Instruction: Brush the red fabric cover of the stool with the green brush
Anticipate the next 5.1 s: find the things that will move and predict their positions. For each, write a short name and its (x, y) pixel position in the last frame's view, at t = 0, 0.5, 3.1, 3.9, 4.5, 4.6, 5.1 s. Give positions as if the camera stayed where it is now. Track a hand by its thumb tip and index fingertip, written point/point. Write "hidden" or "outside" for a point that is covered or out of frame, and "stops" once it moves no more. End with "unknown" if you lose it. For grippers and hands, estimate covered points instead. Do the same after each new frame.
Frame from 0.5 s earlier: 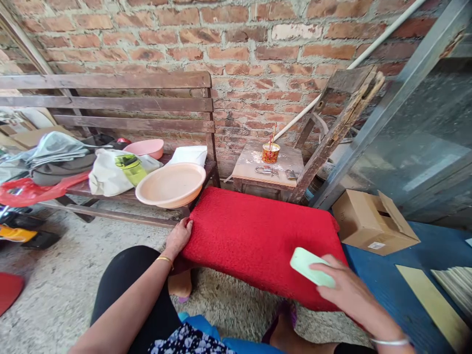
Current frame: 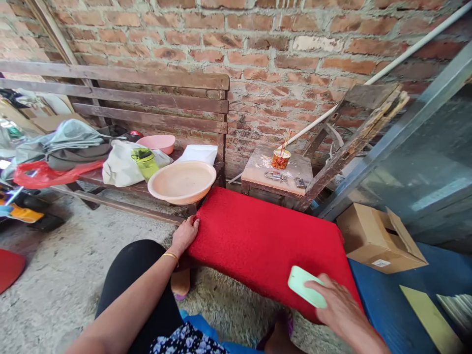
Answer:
light green brush: (308, 287) (277, 266) (238, 241) (307, 268) (334, 297) (353, 303) (309, 288)
right hand: (326, 311)/(306, 285) (284, 283)/(275, 269) (240, 254)/(240, 242) (297, 276)/(300, 266) (340, 315)/(330, 295) (348, 315)/(346, 299) (307, 301)/(307, 283)

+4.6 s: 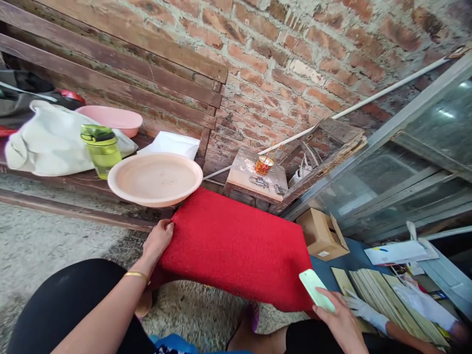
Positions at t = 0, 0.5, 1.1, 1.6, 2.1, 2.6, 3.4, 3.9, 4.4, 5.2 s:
light green brush: (317, 291) (285, 284) (285, 284) (286, 285) (267, 244) (204, 195) (316, 242) (209, 202) (274, 222) (224, 208)
left hand: (171, 223)/(170, 223) (168, 223)/(166, 223) (168, 223)/(167, 223) (171, 223)/(170, 222) (184, 230)/(187, 221) (180, 231)/(186, 222) (181, 232)/(183, 223) (179, 235)/(178, 224) stops
right hand: (315, 301)/(311, 288) (284, 295)/(282, 279) (283, 294)/(282, 280) (280, 291)/(284, 280) (264, 250)/(265, 243) (204, 202)/(204, 195) (314, 241)/(314, 241) (213, 211)/(211, 202) (278, 232)/(274, 225) (230, 217)/(225, 209)

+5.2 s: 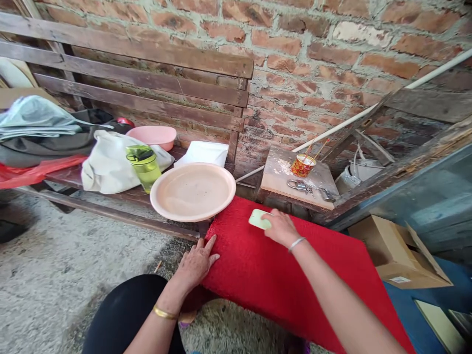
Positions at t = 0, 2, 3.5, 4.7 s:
light green brush: (260, 219) (386, 279) (346, 265) (344, 274)
right hand: (268, 231)/(262, 220) (398, 293)/(381, 280) (352, 281)/(338, 266) (341, 287)/(328, 273)

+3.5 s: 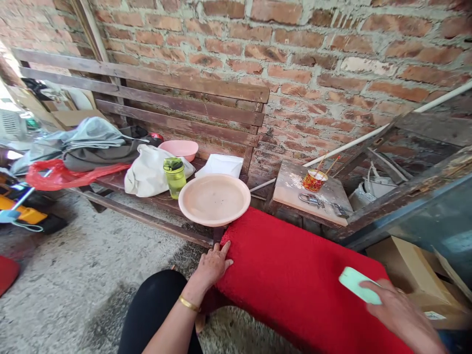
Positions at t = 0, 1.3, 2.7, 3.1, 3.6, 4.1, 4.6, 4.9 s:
light green brush: (361, 285) (359, 293) hidden hidden (265, 255) (263, 261) (335, 295) (267, 290)
left hand: (230, 259)/(228, 241) (226, 259)/(226, 241) (219, 258)/(219, 243) (212, 259)/(216, 258) (210, 260)/(214, 260) (212, 256)/(213, 254) (220, 255)/(218, 251) (225, 255)/(219, 250)
right hand: (369, 303)/(353, 285) (357, 307)/(341, 291) unknown

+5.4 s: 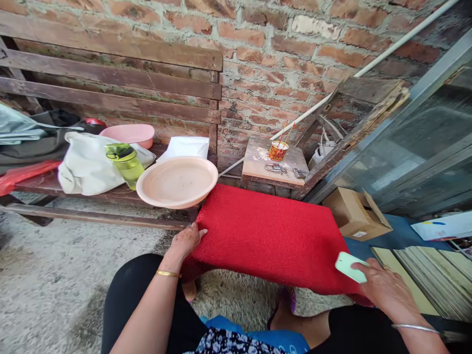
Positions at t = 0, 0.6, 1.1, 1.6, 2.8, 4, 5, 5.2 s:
light green brush: (353, 266) (368, 290) (312, 261) (296, 223) (279, 196) (296, 210) (231, 200) (260, 205)
left hand: (204, 231)/(196, 231) (204, 229)/(195, 231) (207, 229)/(197, 230) (205, 234)/(202, 223) (207, 242)/(209, 229) (203, 235)/(199, 225) (202, 239)/(201, 227) (197, 238)/(196, 232)
right hand: (367, 280)/(349, 267) (393, 308)/(367, 291) (328, 282)/(311, 265) (300, 232)/(293, 225) (282, 201)/(280, 198) (301, 217)/(297, 211) (237, 210)/(233, 202) (266, 209)/(261, 206)

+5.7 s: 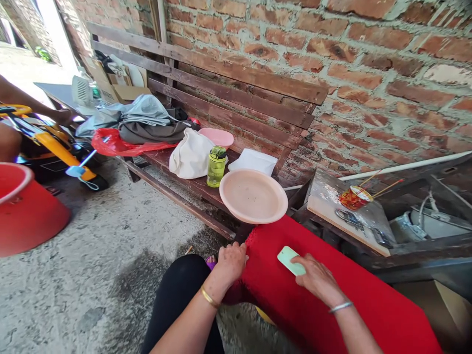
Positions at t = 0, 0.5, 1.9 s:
light green brush: (292, 261) (299, 252) (287, 288)
left hand: (245, 257)/(243, 250) (244, 255)/(242, 249) (239, 248)/(237, 247)
right hand: (303, 279)/(291, 262) (305, 265)/(298, 252) (298, 314)/(285, 292)

